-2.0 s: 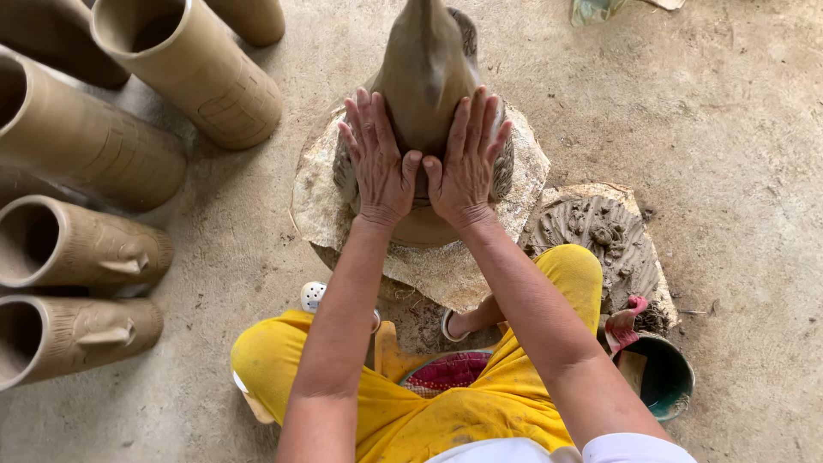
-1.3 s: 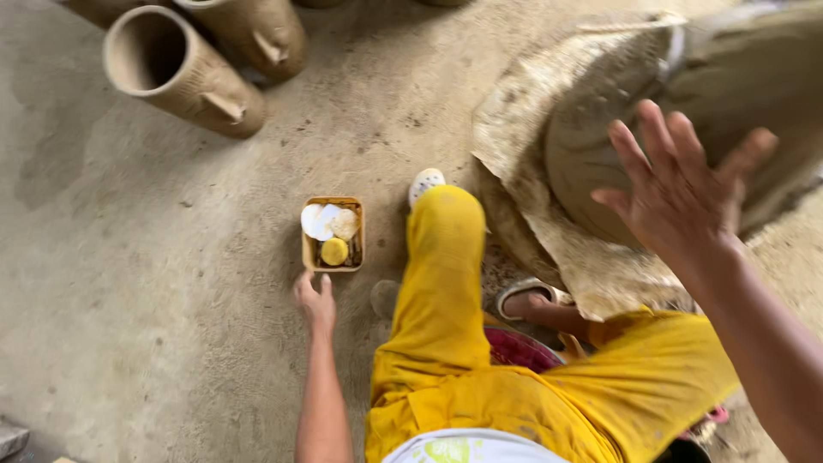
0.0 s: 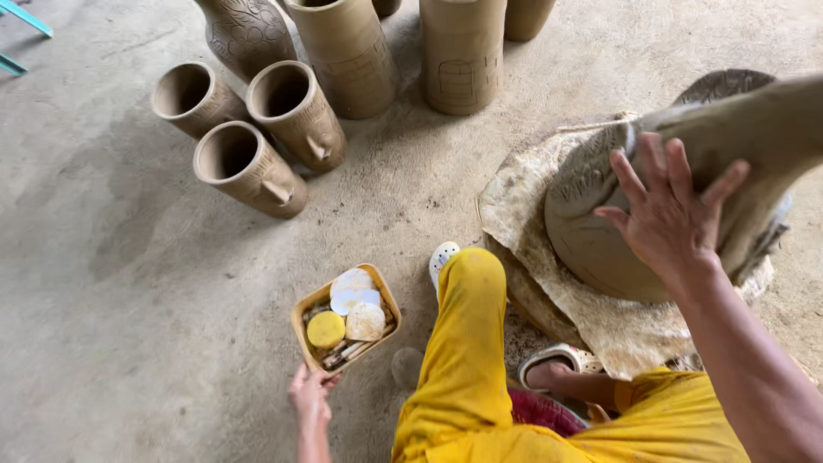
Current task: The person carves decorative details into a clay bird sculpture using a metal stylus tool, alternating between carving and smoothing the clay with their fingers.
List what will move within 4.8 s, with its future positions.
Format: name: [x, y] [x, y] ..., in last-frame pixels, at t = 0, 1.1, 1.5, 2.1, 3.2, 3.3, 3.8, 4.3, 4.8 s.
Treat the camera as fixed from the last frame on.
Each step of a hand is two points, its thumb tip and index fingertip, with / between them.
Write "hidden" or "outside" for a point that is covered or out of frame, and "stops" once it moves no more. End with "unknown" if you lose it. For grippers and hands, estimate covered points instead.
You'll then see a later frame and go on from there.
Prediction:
clay bird sculpture: [669, 193] [599, 163] stops
tan plastic tool tray: [345, 319] [626, 418] [607, 364] [582, 343] [575, 354] stops
round yellow sponge: [325, 329] [539, 374] [529, 331] [514, 320] [468, 305] [466, 308] [461, 355] [501, 285] [459, 254]
pair of clay-stained white plastic scrapers: [360, 311] [598, 408] [579, 363] [571, 348] [567, 349] [584, 337] [512, 362] [563, 367] [541, 354]
large oval white plastic scraper: [351, 282] [714, 403] [697, 356] [690, 360] stops
left hand: [324, 367]/[317, 350] [491, 419]/[484, 367] [483, 361]/[484, 322] [471, 347]/[472, 317] [454, 304]/[457, 284] [453, 310]/[451, 286] [485, 356]/[489, 344] [516, 311]/[510, 276] [463, 269]/[451, 261]
right hand: [602, 213]/[619, 161] [657, 419]/[668, 376] [613, 377]/[656, 344] [585, 378]/[604, 344] [577, 343]/[590, 316] [605, 340]/[610, 325] [541, 353]/[546, 339] [597, 338]/[602, 318] [533, 385]/[547, 325]

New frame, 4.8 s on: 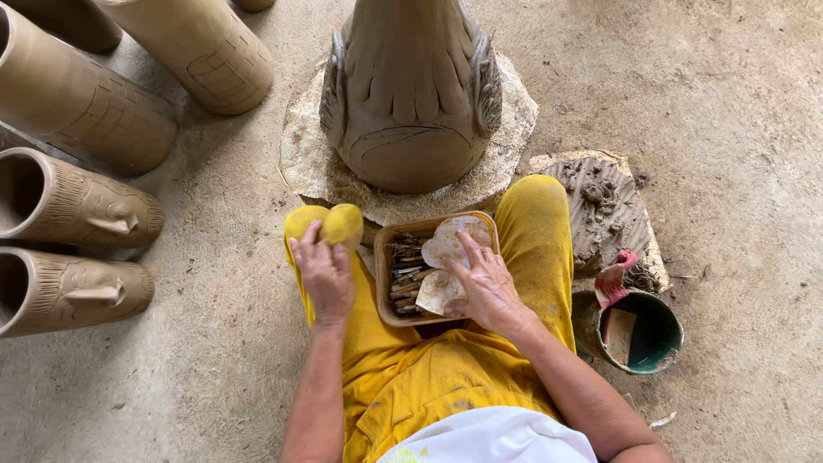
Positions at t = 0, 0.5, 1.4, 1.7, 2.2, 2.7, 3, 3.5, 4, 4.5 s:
round yellow sponge: [342, 226] [359, 265] [312, 291] [374, 307] [342, 295] [344, 294] [358, 295] [285, 306] [305, 300] [308, 300]
pair of clay-stained white plastic scrapers: [442, 283] [449, 253] [336, 311] [395, 324] [369, 315] [371, 319] [386, 317] [323, 324] [338, 320] [342, 325]
large oval white plastic scraper: [463, 234] [463, 234] [463, 234] [463, 234] [448, 259] [460, 264] [436, 223] [322, 297] [345, 296] [354, 302]
blue ball-tipped stylus: [438, 297] [438, 297] [438, 297] [438, 297] [438, 297] [438, 297] [438, 297] [438, 297] [483, 292] [528, 286]
thin dark carving tool: hidden hidden [427, 258] [426, 295] [404, 350] [398, 364] [414, 362] [354, 369] [366, 368] [364, 375]
left hand: [346, 238]/[339, 236] [337, 276]/[347, 254] [320, 306]/[308, 291] [367, 319]/[375, 281] [334, 311]/[342, 292] [332, 311]/[355, 284] [346, 311]/[370, 275] [281, 325]/[285, 299] [295, 318]/[309, 294] [298, 318]/[315, 296]
right hand: [447, 312]/[441, 256] [467, 242]/[464, 217] [464, 275]/[449, 256] [449, 313]/[432, 297] [460, 250]/[423, 242] [481, 227]/[478, 230] [463, 259]/[466, 255] [445, 288]/[447, 270] [461, 291]/[448, 283] [491, 248]/[493, 240]

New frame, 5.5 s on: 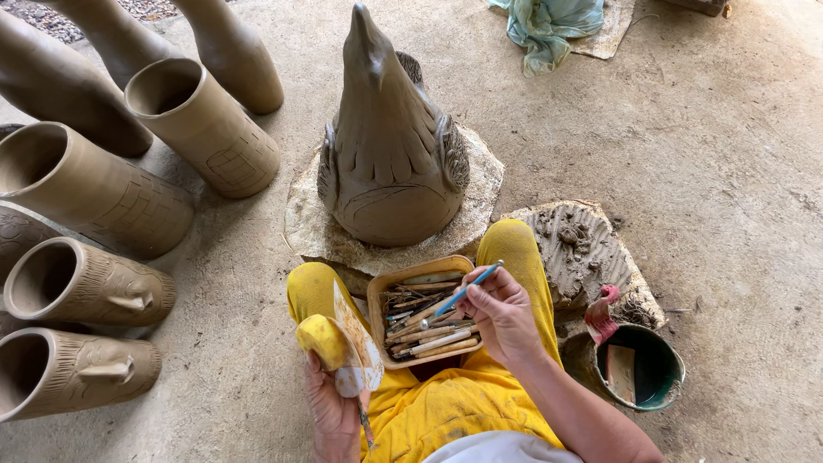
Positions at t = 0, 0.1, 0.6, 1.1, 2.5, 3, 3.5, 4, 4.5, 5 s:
round yellow sponge: [323, 340] [324, 341] [327, 341] [330, 342] [315, 342] [313, 344] [364, 328] [452, 318] [454, 325] [454, 325]
pair of clay-stained white plastic scrapers: [351, 364] [352, 365] [355, 365] [358, 367] [335, 363] [335, 365] [381, 349] [429, 316] stops
large oval white plastic scraper: [359, 334] [360, 335] [363, 336] [368, 341] [354, 340] [353, 340] [398, 333] [459, 297] stops
blue ball-tipped stylus: [462, 293] [463, 286] [462, 291] [453, 315] [432, 308] [423, 305] [479, 272] [526, 275] [496, 305] [527, 305]
slim blue modelling tool: hidden hidden hidden hidden hidden hidden [557, 260] [610, 274] [567, 287] [416, 317]
left hand: [309, 356]/[325, 336] [311, 356]/[327, 335] [313, 357]/[331, 337] [317, 357]/[336, 338] [305, 359]/[320, 340] [303, 360]/[319, 342] [346, 337]/[356, 325] [440, 322]/[454, 299] [431, 292]/[441, 291] [407, 326]/[405, 320]
right hand: [472, 291]/[471, 280] [480, 283]/[479, 275] [478, 291]/[477, 281] [452, 325]/[450, 318] [454, 295]/[455, 300] [455, 296]/[454, 294] [528, 274]/[520, 269] [575, 278]/[569, 272] [538, 296]/[530, 290] [555, 282]/[511, 293]

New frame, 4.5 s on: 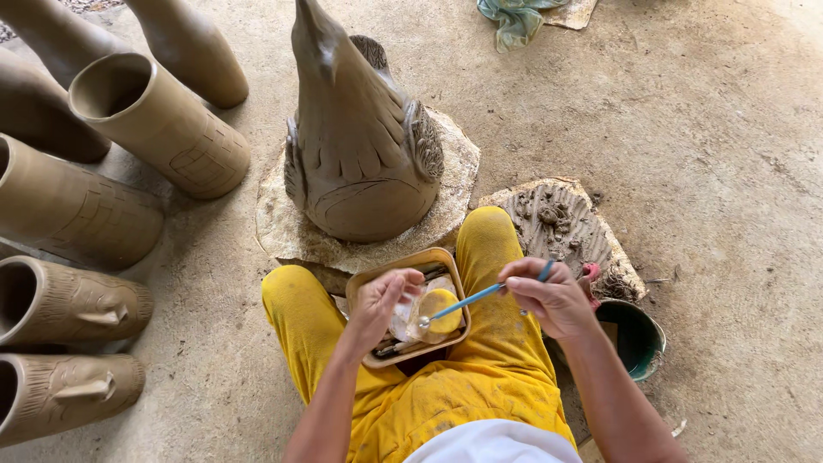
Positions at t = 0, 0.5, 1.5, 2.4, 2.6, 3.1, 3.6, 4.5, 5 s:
blue ball-tipped stylus: [468, 301] [504, 290] [448, 312] [435, 343] [464, 322] [477, 313] [472, 315] [476, 318] [483, 331]
slim blue modelling tool: [544, 273] [394, 313] hidden [402, 324] stops
left hand: [409, 284]/[420, 282] [387, 320]/[385, 314] [422, 328]/[428, 310] [413, 337]/[416, 331] [400, 322]/[407, 336] [436, 345]/[433, 329] [432, 337]/[437, 346] [430, 343]/[430, 339] [428, 340]/[431, 335]
right hand: [516, 282]/[509, 276] [532, 268]/[489, 281] [470, 289]/[451, 306] [444, 359]/[425, 351] [462, 334]/[449, 335] [478, 316]/[473, 310] [472, 317]/[469, 311] [478, 319]/[474, 314] [469, 345]/[467, 333]

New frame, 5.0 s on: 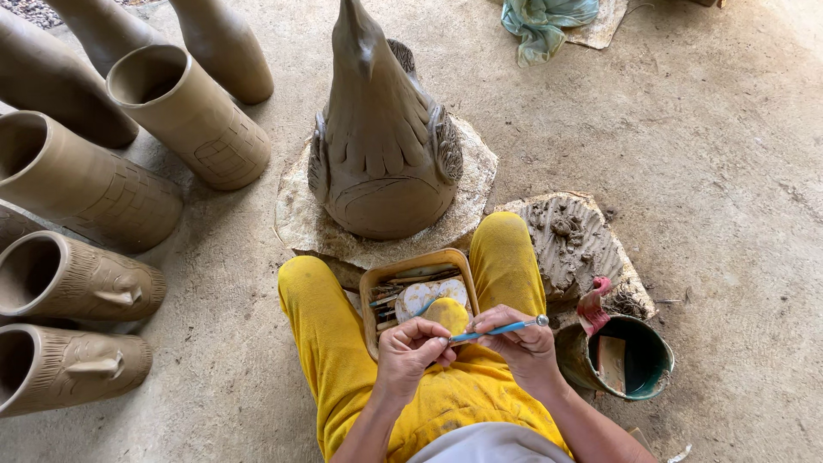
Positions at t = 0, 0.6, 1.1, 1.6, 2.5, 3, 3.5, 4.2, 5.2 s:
tan plastic tool tray: [419, 302] [419, 302] [419, 302] [419, 302] [419, 302] [419, 302] [419, 302] [419, 302] [421, 321]
round yellow sponge: [445, 316] [445, 316] [445, 316] [445, 316] [445, 316] [450, 315] [415, 290] [439, 297] [430, 325]
pair of clay-stained white plastic scrapers: [419, 300] [419, 300] [419, 300] [419, 300] [419, 300] [442, 293] [411, 266] [445, 277] [415, 310]
large oval white plastic scraper: [450, 289] [450, 289] [450, 289] [450, 289] [450, 289] [455, 287] [427, 266] [459, 274] [454, 302]
blue ball-tipped stylus: [496, 331] [482, 362] [486, 319] [487, 318] [551, 285] [526, 286] [534, 274] [517, 280] [518, 288]
left hand: [442, 337]/[444, 332] [433, 324]/[433, 321] [442, 330]/[443, 318] [441, 331]/[445, 324] [390, 301]/[390, 293] [463, 332]/[423, 277] [419, 301]/[401, 274] [445, 311]/[439, 265] [362, 280]/[371, 272]
right hand: [482, 344]/[481, 331] [466, 353]/[467, 348] [487, 315]/[484, 317] [489, 313]/[490, 320] [545, 286]/[539, 288] [529, 303]/[521, 293] [537, 293]/[532, 281] [530, 301]/[528, 283] [533, 310]/[532, 295]

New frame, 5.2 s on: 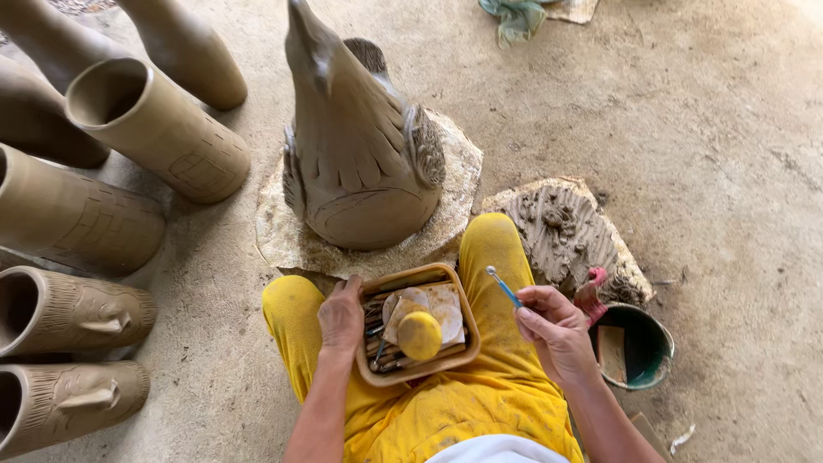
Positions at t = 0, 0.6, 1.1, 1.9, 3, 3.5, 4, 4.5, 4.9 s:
tan plastic tool tray: [413, 324] [219, 447] outside hidden hidden hidden hidden hidden hidden
round yellow sponge: [419, 334] [226, 450] outside hidden hidden hidden hidden hidden hidden
pair of clay-stained white plastic scrapers: [406, 314] [213, 462] hidden hidden hidden hidden hidden hidden hidden
large oval white plastic scraper: [442, 309] [214, 424] hidden hidden hidden hidden hidden hidden hidden
blue ball-tipped stylus: [507, 291] [529, 273] [510, 276] [538, 240] [432, 171] [383, 140] [368, 135] stops
turntable covered with a clay-stained sheet: [366, 238] [366, 238] [366, 238] [383, 251] [364, 234] stops
left hand: [350, 288]/[358, 278] [208, 440]/[206, 430] [264, 434]/[251, 431] [424, 329]/[376, 291] [337, 148]/[279, 129] [372, 106]/[316, 81] [365, 114]/[335, 109] stops
right hand: [523, 313]/[521, 297] [538, 288]/[534, 279] [518, 289]/[511, 279] [531, 253]/[535, 231] [409, 168]/[409, 146] [351, 122]/[356, 109] [338, 116]/[342, 105] stops

